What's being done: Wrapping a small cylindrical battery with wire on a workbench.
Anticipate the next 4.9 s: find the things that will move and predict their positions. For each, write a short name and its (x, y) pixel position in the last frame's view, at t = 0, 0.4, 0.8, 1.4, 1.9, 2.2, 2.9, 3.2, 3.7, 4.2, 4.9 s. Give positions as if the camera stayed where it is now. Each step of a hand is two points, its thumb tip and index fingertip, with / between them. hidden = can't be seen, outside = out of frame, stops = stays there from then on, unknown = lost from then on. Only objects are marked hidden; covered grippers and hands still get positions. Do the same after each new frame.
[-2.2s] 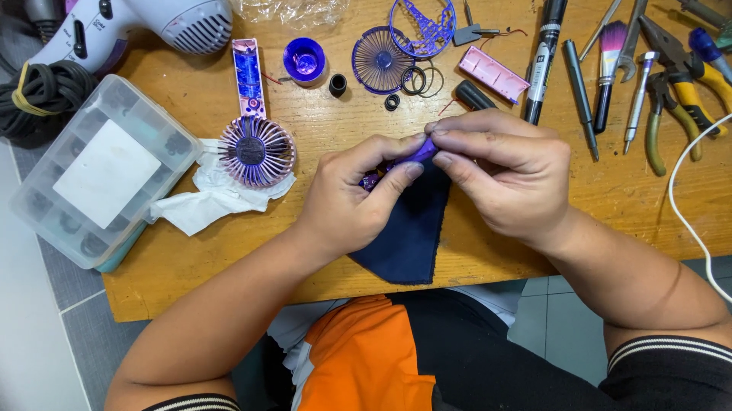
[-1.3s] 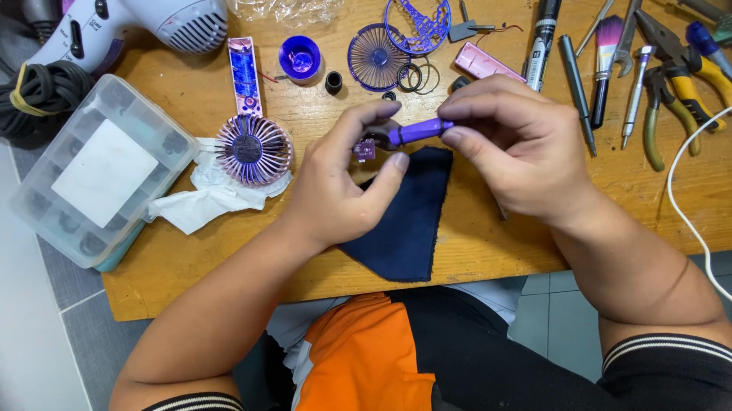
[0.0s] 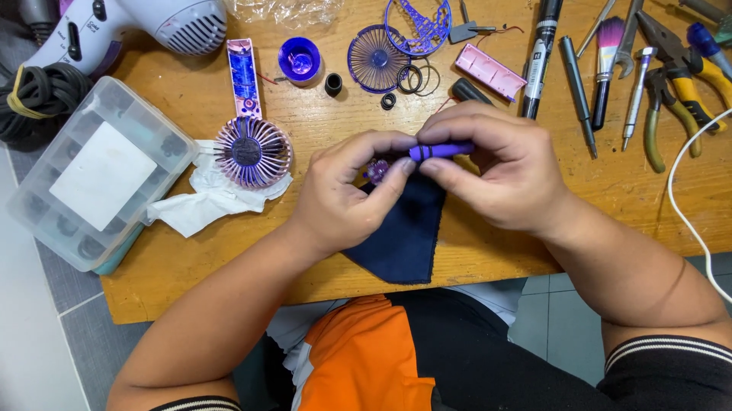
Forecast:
purple cylindrical battery with wired circuit board: (441, 150) (438, 148) (432, 139) (435, 151) (434, 152) (432, 155) (431, 152) (426, 157) (427, 150) (415, 135) (414, 152)
black rubber ring: (430, 151) (423, 149) (411, 144) (416, 154) hidden hidden hidden hidden hidden hidden hidden
black rubber ring: hidden hidden hidden hidden hidden hidden (336, 80) (405, 141) (424, 150) (430, 145) (439, 137)
left hand: (409, 165)/(413, 144) (406, 163)/(406, 141) (400, 155)/(403, 135) (405, 160)/(410, 147) (340, 92)/(330, 68) (335, 87)/(334, 90) (333, 91)/(334, 91) (391, 141)/(394, 140) (418, 169)/(420, 137) (403, 153)/(401, 122) (413, 173)/(408, 136)
right hand: (419, 169)/(421, 139) (426, 157)/(428, 138) (441, 152)/(434, 115) (419, 165)/(418, 142) (418, 162)/(417, 142) (416, 166)/(416, 144) (417, 164)/(414, 141) (414, 169)/(422, 135) (432, 150)/(429, 140) (450, 126)/(439, 116) (434, 154)/(438, 130)

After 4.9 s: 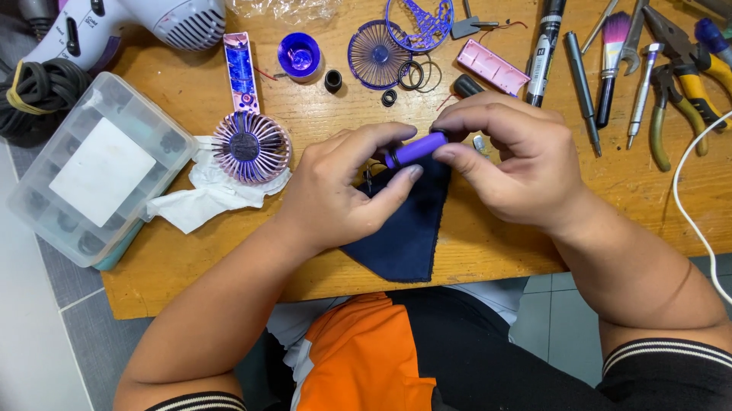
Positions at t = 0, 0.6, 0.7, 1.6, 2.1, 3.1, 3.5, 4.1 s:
purple cylindrical battery with wired circuit board: (415, 150) (414, 146) (415, 146) (414, 149) (419, 156) (425, 161) (428, 133) (440, 153)
black rubber ring: (440, 135) (427, 134) (427, 134) (420, 140) (428, 148) (439, 160) (447, 130) (440, 153)
left hand: (414, 171)/(409, 134) (409, 156)/(416, 119) (411, 155)/(416, 123) (411, 164)/(408, 146) (415, 170)/(422, 146) (411, 164)/(404, 121) (394, 142)/(399, 122) (413, 158)/(415, 145)
right hand: (435, 152)/(440, 128) (427, 154)/(422, 123) (430, 151)/(424, 124) (422, 149)/(433, 150) (445, 143)/(437, 126) (429, 178)/(425, 149) (446, 150)/(456, 115) (418, 172)/(425, 143)

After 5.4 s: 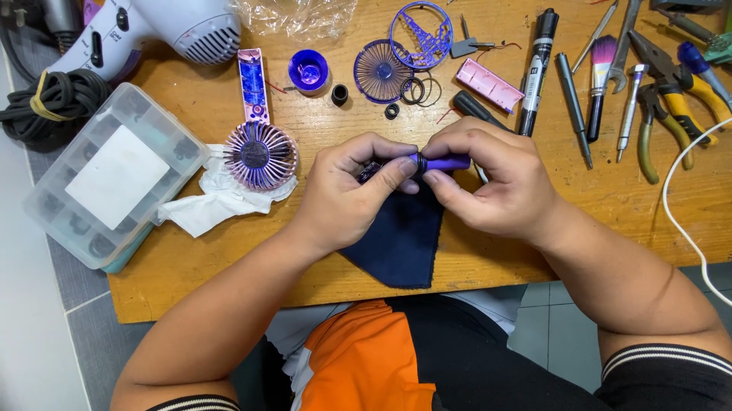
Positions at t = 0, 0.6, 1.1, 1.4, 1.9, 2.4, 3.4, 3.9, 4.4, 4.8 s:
black rubber ring: hidden hidden hidden hidden hidden (342, 94) (408, 149) (424, 153) stops
left hand: (411, 166)/(413, 159) (403, 155)/(408, 151) (406, 161)/(411, 163) (409, 160)/(412, 167) (344, 112)/(340, 90) (338, 103)/(335, 97) (398, 156)/(398, 152) (417, 176)/(420, 158) (415, 173)/(415, 167) (414, 174)/(416, 165)
right hand: (425, 173)/(428, 153) (423, 173)/(431, 148) (419, 178)/(417, 156) (418, 178)/(420, 157) (415, 178)/(417, 159) (413, 184)/(413, 164) (416, 186)/(431, 149) (424, 169)/(441, 158) (423, 174)/(436, 165) (424, 169)/(438, 167)

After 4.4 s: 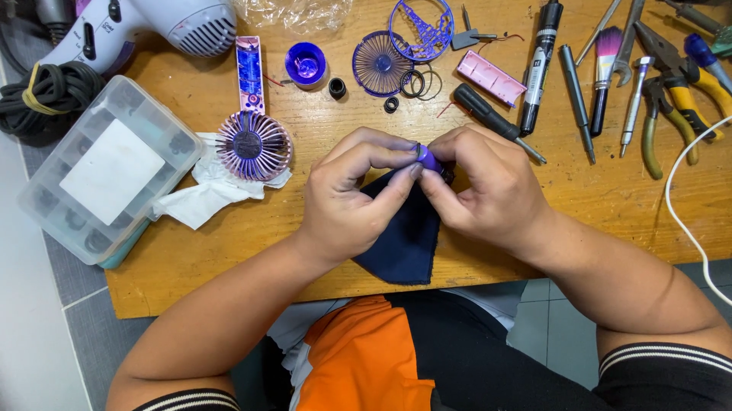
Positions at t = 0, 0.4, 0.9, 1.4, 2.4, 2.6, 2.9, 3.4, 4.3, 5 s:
purple cylindrical battery with wired circuit board: (429, 160) (431, 159) (426, 160) (427, 159) (403, 159) (402, 163) (419, 153) (406, 169) (404, 166) (424, 164)
black rubber ring: (417, 150) (418, 149) (421, 153) (424, 158) (400, 156) (402, 162) (419, 153) (414, 166) hidden hidden
left hand: (415, 167)/(414, 161) (413, 168)/(415, 160) (422, 178)/(431, 156) (410, 167)/(411, 125) (413, 173)/(413, 148) (416, 179)/(420, 147) (414, 181)/(414, 127) (421, 181)/(419, 153) (420, 174)/(417, 158) (413, 175)/(406, 157)
right hand: (422, 168)/(436, 159) (423, 163)/(438, 161) (425, 172)/(437, 168) (415, 168)/(435, 155) (427, 166)/(434, 147) (424, 172)/(430, 150) (448, 161)/(451, 140) (431, 175)/(429, 149) (429, 170)/(430, 148) (424, 177)/(431, 149)

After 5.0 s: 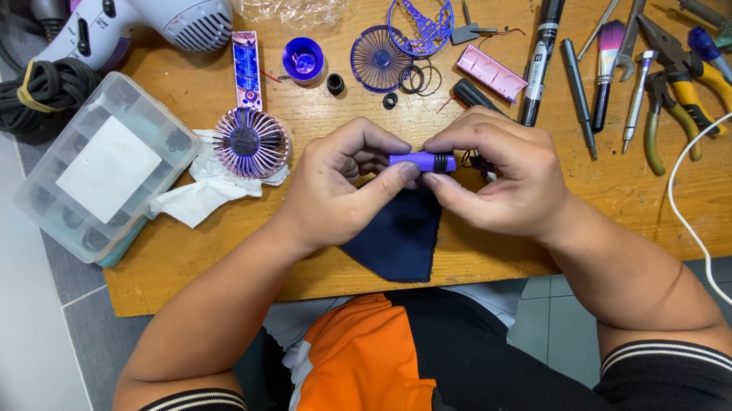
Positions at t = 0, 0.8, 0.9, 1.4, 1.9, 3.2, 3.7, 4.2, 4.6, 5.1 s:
purple cylindrical battery with wired circuit board: (422, 162) (414, 164) (414, 165) (423, 192) (423, 192) (403, 145) (406, 160) (409, 163) (407, 162) (403, 159)
left hand: (411, 173)/(404, 155) (421, 172)/(425, 179) (422, 172)/(424, 178) (431, 204)/(422, 217) (431, 203)/(447, 199) (405, 152)/(425, 141) (410, 166)/(420, 156) (410, 173)/(419, 160) (409, 172)/(414, 153) (405, 170)/(411, 150)
right hand: (422, 175)/(429, 146) (406, 192)/(437, 174) (404, 195)/(434, 178) (392, 88)/(383, 66) (338, 94)/(326, 66) (422, 148)/(414, 109) (422, 161)/(405, 122) (423, 165)/(410, 124) (424, 172)/(408, 127) (424, 171)/(403, 127)

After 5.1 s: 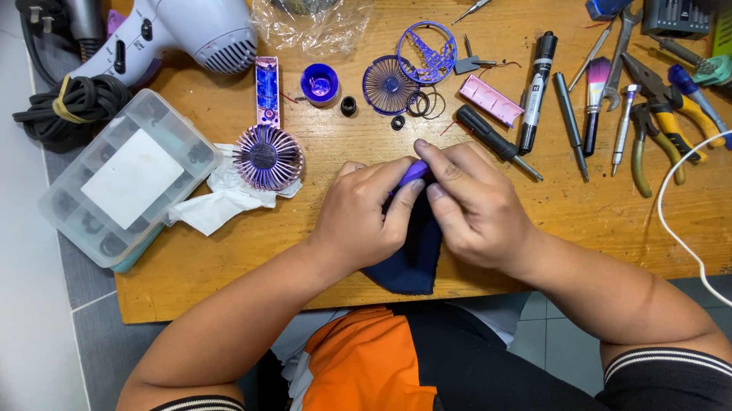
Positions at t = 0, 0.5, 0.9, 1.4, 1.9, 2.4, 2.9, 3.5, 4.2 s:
purple cylindrical battery with wired circuit board: (413, 174) (416, 179) (416, 175) (417, 158) (427, 151) (439, 165) (441, 164) (438, 165) (446, 157)
black rubber ring: hidden (435, 171) (436, 168) (442, 157) (454, 149) (446, 165) (435, 163) (428, 164) hidden
left hand: (415, 184)/(420, 165) (419, 186)/(424, 180) (419, 187)/(425, 170) (415, 168)/(407, 146) (396, 158)/(414, 135) (408, 171)/(425, 150) (415, 174)/(426, 150) (414, 174)/(427, 149) (348, 117)/(349, 108)
right hand: (433, 186)/(414, 145) (439, 172)/(417, 156) (435, 171)/(415, 149) (444, 161)/(444, 147) (455, 154)/(454, 139) (432, 170)/(430, 149) (424, 175)/(427, 151) (428, 175)/(428, 154) (438, 169)/(441, 148)

